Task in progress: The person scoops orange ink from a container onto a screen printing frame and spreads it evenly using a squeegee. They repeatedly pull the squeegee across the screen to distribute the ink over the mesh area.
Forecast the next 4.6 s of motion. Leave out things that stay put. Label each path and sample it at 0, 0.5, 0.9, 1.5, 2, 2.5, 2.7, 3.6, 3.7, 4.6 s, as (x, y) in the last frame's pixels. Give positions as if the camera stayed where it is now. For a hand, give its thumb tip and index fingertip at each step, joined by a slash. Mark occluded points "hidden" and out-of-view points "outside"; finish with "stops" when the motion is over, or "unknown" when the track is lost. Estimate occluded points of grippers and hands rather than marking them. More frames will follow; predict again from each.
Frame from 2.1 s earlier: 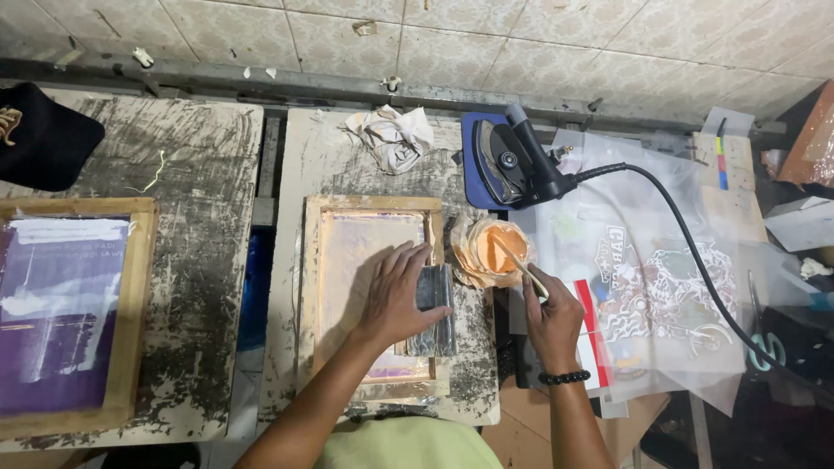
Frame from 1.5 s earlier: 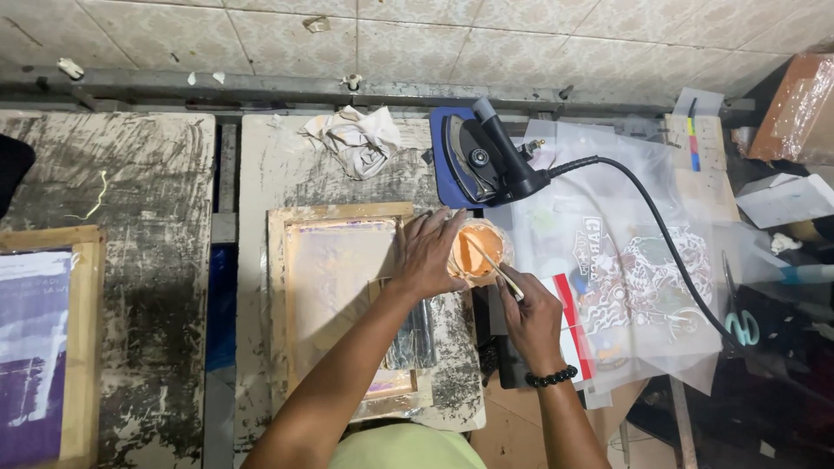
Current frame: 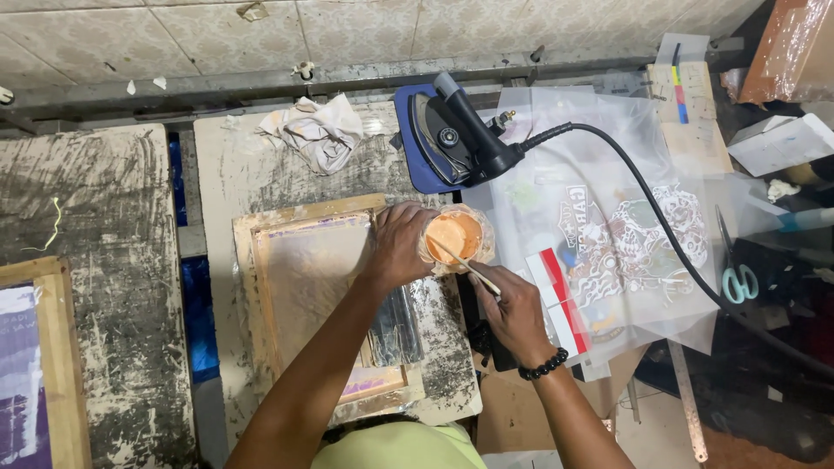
cream ink spatula: (467, 267) (484, 250) (489, 254) (487, 259) (478, 257) (472, 265) (470, 264) (510, 248) (513, 248) (349, 320)
orange ink container: (455, 238) (454, 239) (457, 243) (460, 248) (455, 244) (454, 241) (453, 240) (453, 239) (451, 240) (438, 251)
left hand: (430, 266)/(437, 216) (428, 264)/(437, 216) (429, 267)/(439, 221) (430, 275)/(443, 231) (425, 269)/(435, 225) (426, 263)/(432, 224) (427, 264)/(432, 222) (441, 288)/(431, 206) (441, 292)/(424, 212) (272, 379)/(258, 357)
right hand: (473, 279)/(464, 265) (491, 271)/(482, 252) (493, 260)/(484, 248) (494, 258)/(488, 260) (482, 273)/(475, 259) (478, 277)/(472, 268) (480, 273)/(473, 266) (547, 251)/(542, 251) (553, 255)/(545, 255) (372, 356)/(359, 329)

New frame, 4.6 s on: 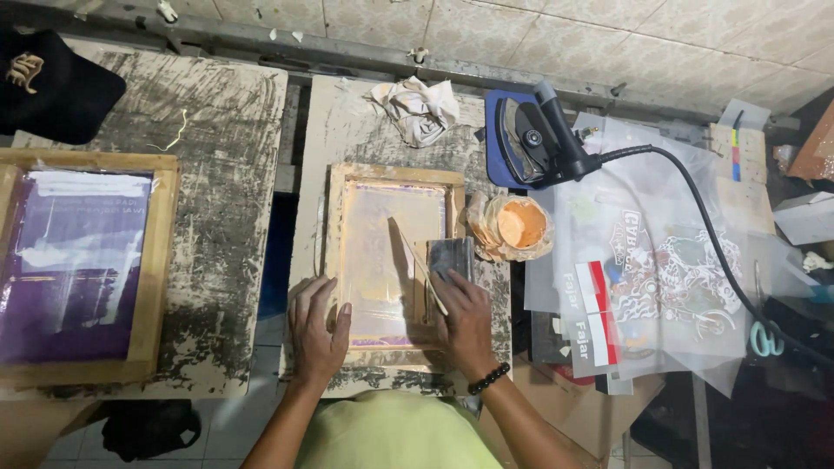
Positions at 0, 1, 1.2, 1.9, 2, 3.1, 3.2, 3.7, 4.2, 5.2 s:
cream ink spatula: (422, 270) (412, 281) (443, 275) (562, 236) (557, 234) stops
left hand: (347, 303)/(338, 280) (353, 306)/(348, 281) (354, 305)/(350, 281) (499, 263)/(505, 197) (504, 256)/(516, 190) (504, 246)/(512, 201) stops
right hand: (436, 307)/(431, 280) (419, 325)/(423, 294) (453, 304)/(452, 289) (570, 245)/(575, 232) (561, 239)/(565, 227) (564, 249)/(559, 243) (572, 243)/(565, 235) (583, 254)/(578, 246) (564, 241)/(561, 231) (571, 238)/(562, 228)

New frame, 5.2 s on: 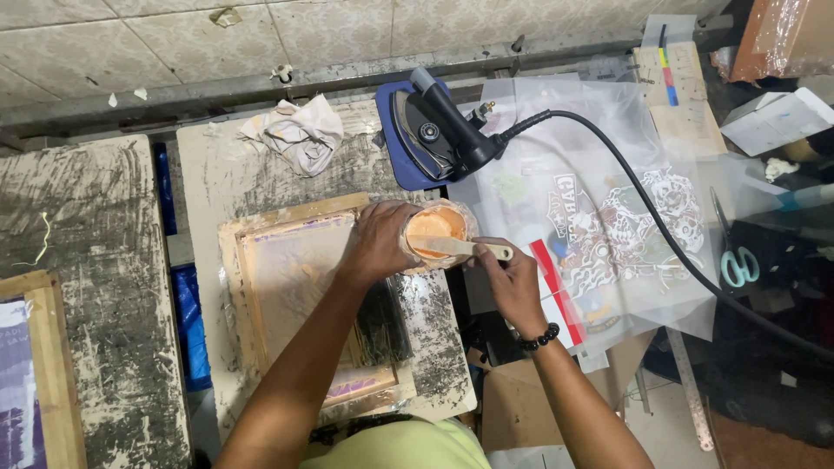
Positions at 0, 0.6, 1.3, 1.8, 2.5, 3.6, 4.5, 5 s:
cream ink spatula: (463, 248) (469, 243) (494, 259) (372, 316) (312, 325) (355, 339) (464, 260) (464, 260)
metal-handled squeegee: (382, 324) (382, 324) (382, 324) (382, 324) (382, 324) (382, 324) (382, 324) (360, 307)
left hand: (421, 264)/(420, 214) (419, 262)/(420, 214) (427, 288)/(416, 203) (287, 348)/(249, 317) (254, 395)/(228, 359) (259, 402)/(237, 369) (339, 375)/(336, 359) (377, 334)/(359, 328)
right hand: (480, 247)/(470, 238) (499, 245)/(493, 239) (538, 272)/(527, 266) (405, 346)/(397, 318) (330, 375)/(316, 352) (395, 361)/(388, 343) (511, 293)/(535, 287) (379, 349)/(389, 336)

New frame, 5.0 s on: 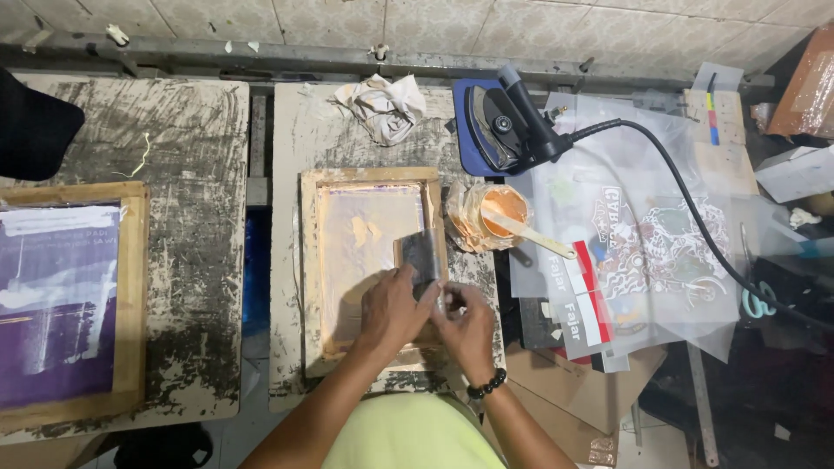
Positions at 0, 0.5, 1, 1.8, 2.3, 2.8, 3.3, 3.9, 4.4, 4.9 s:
cream ink spatula: (526, 232) (526, 232) (540, 224) (476, 264) (445, 309) (441, 328) (449, 300) (450, 263) (453, 260) (460, 256)
metal-handled squeegee: (417, 264) (378, 274) (372, 275) (349, 272) (344, 278) (346, 278) (355, 284) (352, 290) (340, 291) (352, 309)
left hand: (438, 285)/(416, 282) (402, 286)/(372, 276) (382, 273)/(354, 281) (329, 262)/(333, 271) (321, 269)/(326, 270) (321, 262)/(303, 263) (323, 269)/(329, 266) (310, 281)/(319, 273) (331, 284)/(325, 269) (314, 325)/(326, 304)
right hand: (431, 304)/(441, 294) (530, 257)/(544, 261) (554, 230)/(547, 223) (510, 296)/(502, 277) (485, 327)/(478, 317) (484, 342)/(474, 328) (491, 316)/(480, 306) (491, 282)/(481, 270) (485, 273)/(477, 268) (510, 291)/(494, 279)

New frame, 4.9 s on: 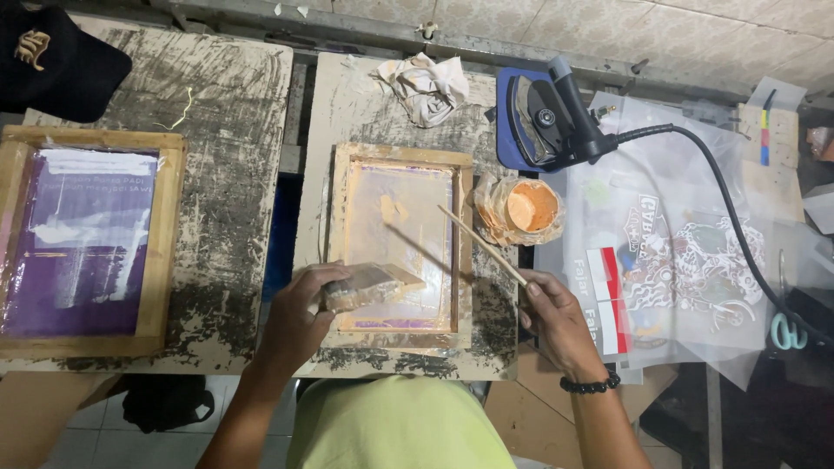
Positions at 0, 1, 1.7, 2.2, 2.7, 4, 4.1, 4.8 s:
cream ink spatula: (485, 246) (472, 298) (463, 314) (466, 287) (476, 258) (461, 258) (464, 262) (458, 258)
metal-handled squeegee: (371, 285) (355, 269) (358, 270) (361, 279) (366, 290) (356, 275) (351, 279) (344, 293)
left hand: (333, 296)/(347, 276) (341, 277)/(339, 273) (345, 273)/(347, 272) (350, 284)/(351, 279) (351, 293)/(358, 288) (319, 263)/(309, 263) (318, 257)/(302, 263) (327, 274)/(313, 261)
right hand: (532, 287)/(516, 274) (511, 320)/(497, 318) (508, 324)/(491, 325) (509, 305)/(494, 303) (510, 273)/(498, 269) (493, 293)/(471, 296) (489, 296)/(470, 287) (473, 290)/(467, 273)

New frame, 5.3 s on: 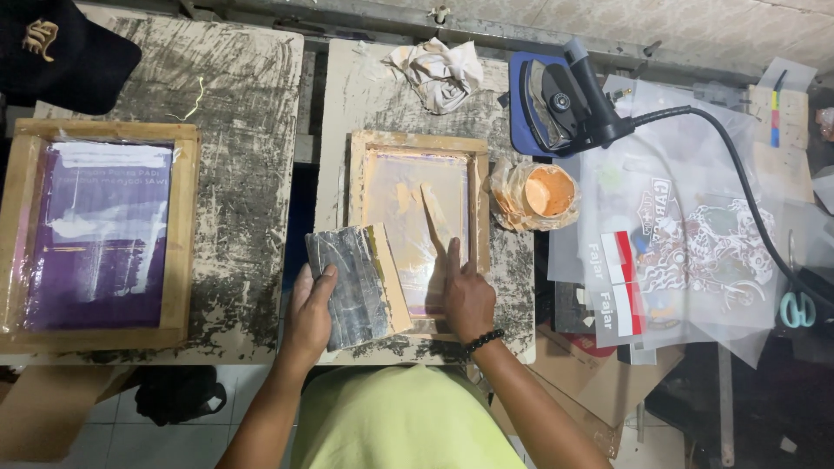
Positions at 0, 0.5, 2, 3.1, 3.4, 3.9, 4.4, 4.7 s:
cream ink spatula: (443, 244) (448, 249) (447, 250) (570, 213) (568, 206) (571, 214) stops
metal-handled squeegee: (357, 285) (360, 282) (344, 285) (393, 275) (418, 268) (502, 249) (486, 246) (481, 251)
left hand: (336, 271)/(329, 260) (338, 268)/(326, 259) (314, 274)/(307, 250) (374, 257)/(371, 242) (405, 250)/(390, 234) (497, 237)/(488, 231) (491, 247)/(472, 242) (485, 252)/(465, 248)
right hand: (454, 280)/(454, 245) (454, 301)/(459, 299) (448, 283)/(456, 259) (585, 228)/(583, 241) (579, 220)/(577, 225) (597, 222)/(612, 201) (529, 294)/(534, 282) (551, 288)/(564, 274)

